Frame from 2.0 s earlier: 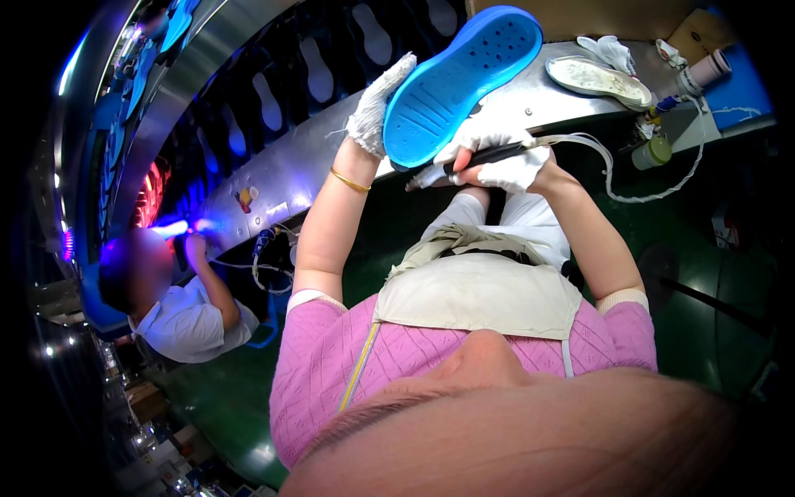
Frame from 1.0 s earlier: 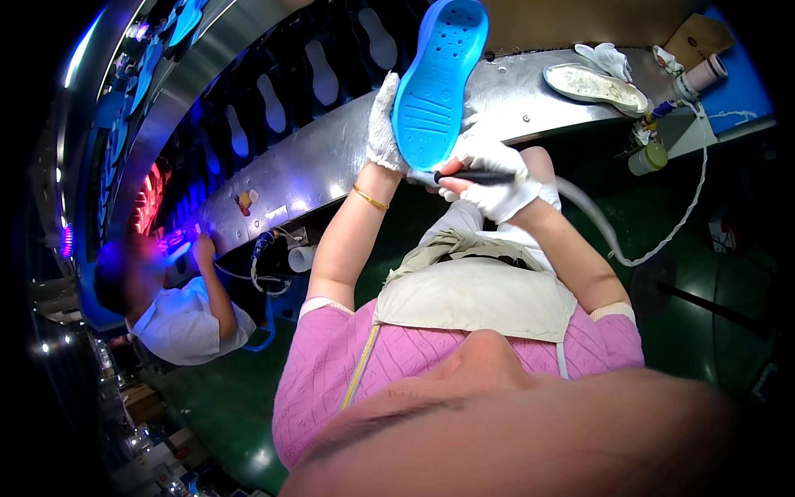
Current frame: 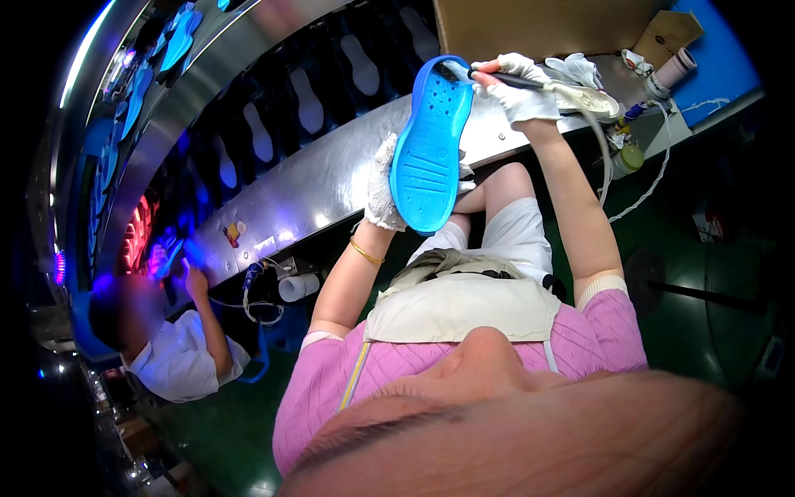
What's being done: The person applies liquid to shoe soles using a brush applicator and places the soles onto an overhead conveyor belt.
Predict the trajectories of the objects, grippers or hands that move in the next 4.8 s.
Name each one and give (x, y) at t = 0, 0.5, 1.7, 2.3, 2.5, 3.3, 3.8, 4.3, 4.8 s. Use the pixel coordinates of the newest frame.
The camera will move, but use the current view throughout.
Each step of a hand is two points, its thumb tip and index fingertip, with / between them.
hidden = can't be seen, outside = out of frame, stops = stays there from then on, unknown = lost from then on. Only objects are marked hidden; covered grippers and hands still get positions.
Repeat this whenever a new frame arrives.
blue shoe sole: (431, 147) (424, 143) (397, 138) outside hidden hidden hidden hidden hidden
blue shoe sole: hidden hidden hidden hidden outside (200, 103) (403, 221) (415, 198) (404, 213)
black brush applicator with hose: (497, 78) (501, 97) (473, 140) (536, 117) (535, 115) (500, 141) (459, 165) (445, 169) (459, 207)
left hand: (389, 137)/(444, 134) (381, 138)/(430, 133) (363, 123)/(397, 116) outside outside (101, 153)/(127, 126) (341, 169)/(398, 151) (344, 165)/(399, 142) (335, 172)/(414, 152)
right hand: (472, 82)/(475, 74) (481, 103)/(486, 94) (456, 145)/(461, 135) (541, 110)/(544, 113) (529, 118)/(539, 114) (483, 147)/(491, 128) (445, 171)/(453, 156) (418, 185)/(419, 164) (440, 219)/(443, 208)

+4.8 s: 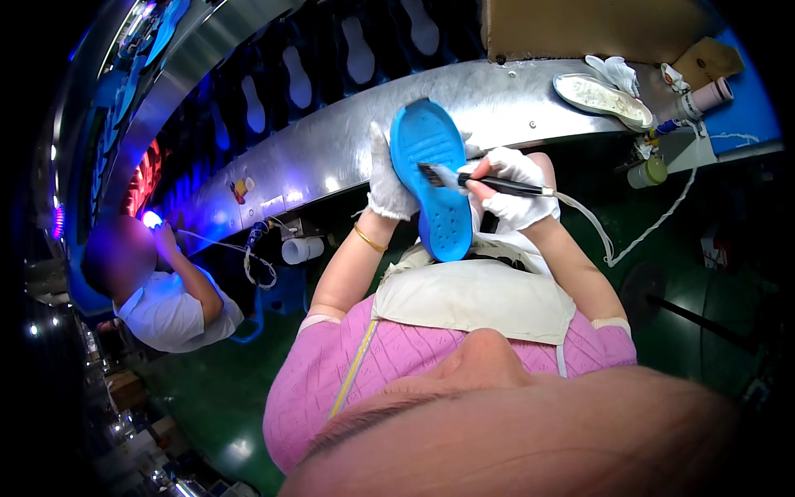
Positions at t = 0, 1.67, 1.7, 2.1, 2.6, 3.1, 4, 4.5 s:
blue shoe sole: (434, 180) (433, 82) (439, 85) (445, 105) (423, 95) (446, 145) (427, 131) (422, 111)
black brush applicator with hose: (489, 183) (493, 163) (490, 163) (492, 147) (508, 139) (522, 131) (472, 196) (500, 149)
left hand: (364, 129)/(450, 120) (380, 91)/(448, 66) (389, 87)/(453, 68) (442, 64)/(459, 81) (399, 57)/(433, 73) (418, 123)/(456, 114) (382, 102)/(430, 91) (360, 112)/(432, 89)
right hand: (469, 193)/(473, 181) (475, 184)/(475, 171) (477, 182)/(476, 170) (476, 171)/(476, 164) (495, 148)/(497, 141) (501, 129)/(511, 119) (462, 192)/(459, 183) (478, 158)/(477, 147)

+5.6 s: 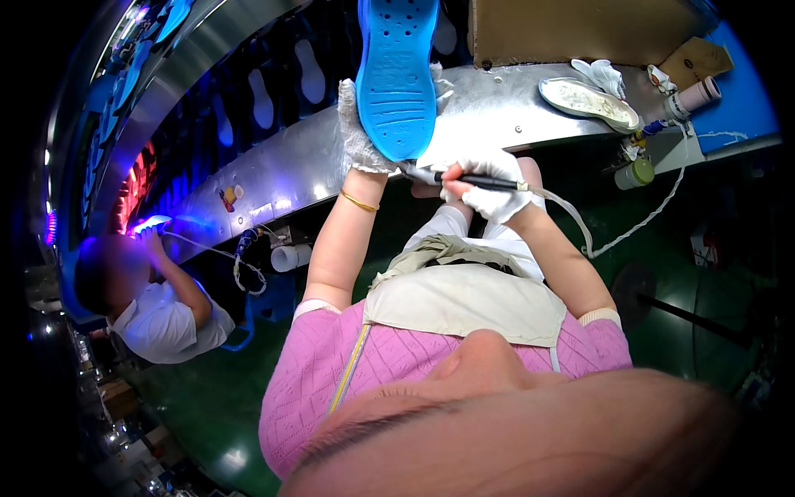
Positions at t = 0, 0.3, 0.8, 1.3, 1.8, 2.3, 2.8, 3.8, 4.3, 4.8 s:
blue shoe sole: (397, 68) (428, 75) (465, 106) (450, 101) (427, 114) (432, 134) (424, 128) (431, 128) (415, 126) (426, 128)
black brush applicator with hose: (470, 179) (469, 152) (470, 142) (502, 136) (470, 141) (515, 74) (508, 90) (534, 103) (494, 94) (492, 85)
left hand: (338, 82)/(409, 57) (366, 67)/(418, 68) (436, 74)/(459, 93) (409, 75)/(448, 88) (378, 119)/(418, 109) (386, 130)/(447, 125) (378, 130)/(430, 122) (383, 138)/(436, 122) (368, 144)/(408, 120) (397, 142)/(413, 118)
right hand: (453, 189)/(451, 178) (455, 171)/(455, 157) (466, 161)/(463, 150) (488, 153)/(489, 141) (446, 151)/(450, 134) (483, 81)/(490, 70) (489, 98)/(490, 91) (545, 110)/(541, 88) (494, 97)/(496, 86) (492, 94)/(482, 76)

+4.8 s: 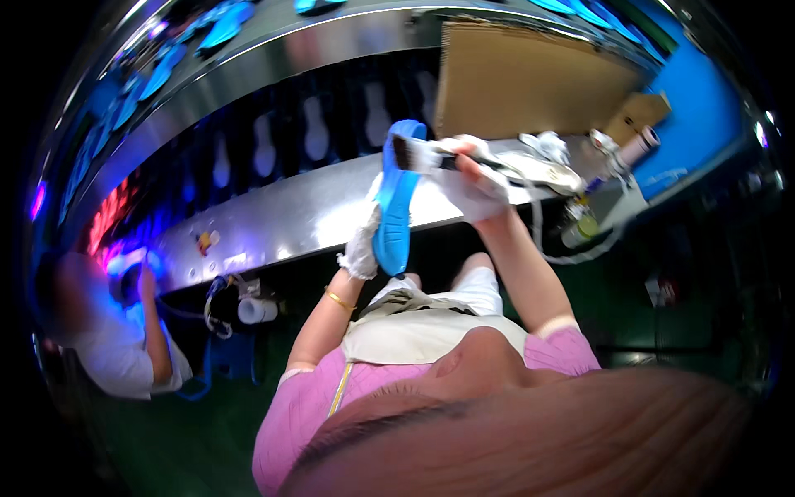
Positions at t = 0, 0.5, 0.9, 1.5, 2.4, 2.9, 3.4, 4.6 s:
blue shoe sole: (399, 199) (395, 186) (416, 119) outside outside outside outside hidden
blue shoe sole: hidden hidden (310, 15) (310, 15) (274, 17) (369, 178) (418, 186) (380, 146)
black brush applicator with hose: (460, 160) (447, 158) (513, 154) (553, 169) (479, 126) (499, 142) (459, 105) (453, 159)
left hand: (378, 206)/(389, 189) (366, 186)/(402, 182) (373, 101)/(418, 98) outside (207, 5)/outside (296, 98)/(370, 89) (359, 109)/(416, 115) (332, 113)/(407, 115)
right hand: (460, 167)/(453, 153) (442, 164)/(442, 158) (505, 164)/(508, 156) (548, 166)/(548, 162) (464, 131)/(475, 122) (478, 140)/(488, 129) (436, 110)/(448, 97) (435, 161)/(437, 152)

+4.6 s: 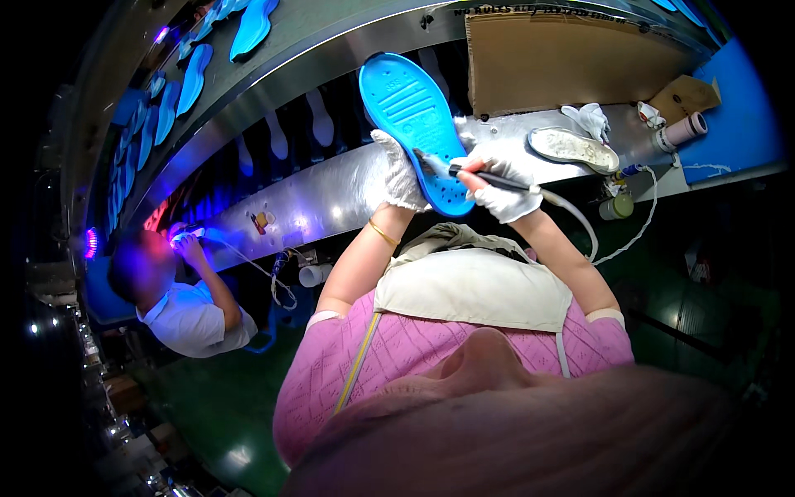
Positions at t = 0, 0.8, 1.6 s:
blue shoe sole: (417, 133) (371, 106) (442, 118)
black brush applicator with hose: (479, 176) (470, 163) (477, 163)
left hand: (366, 134)/(439, 115) (313, 134)/(401, 74) (437, 84)/(445, 96)

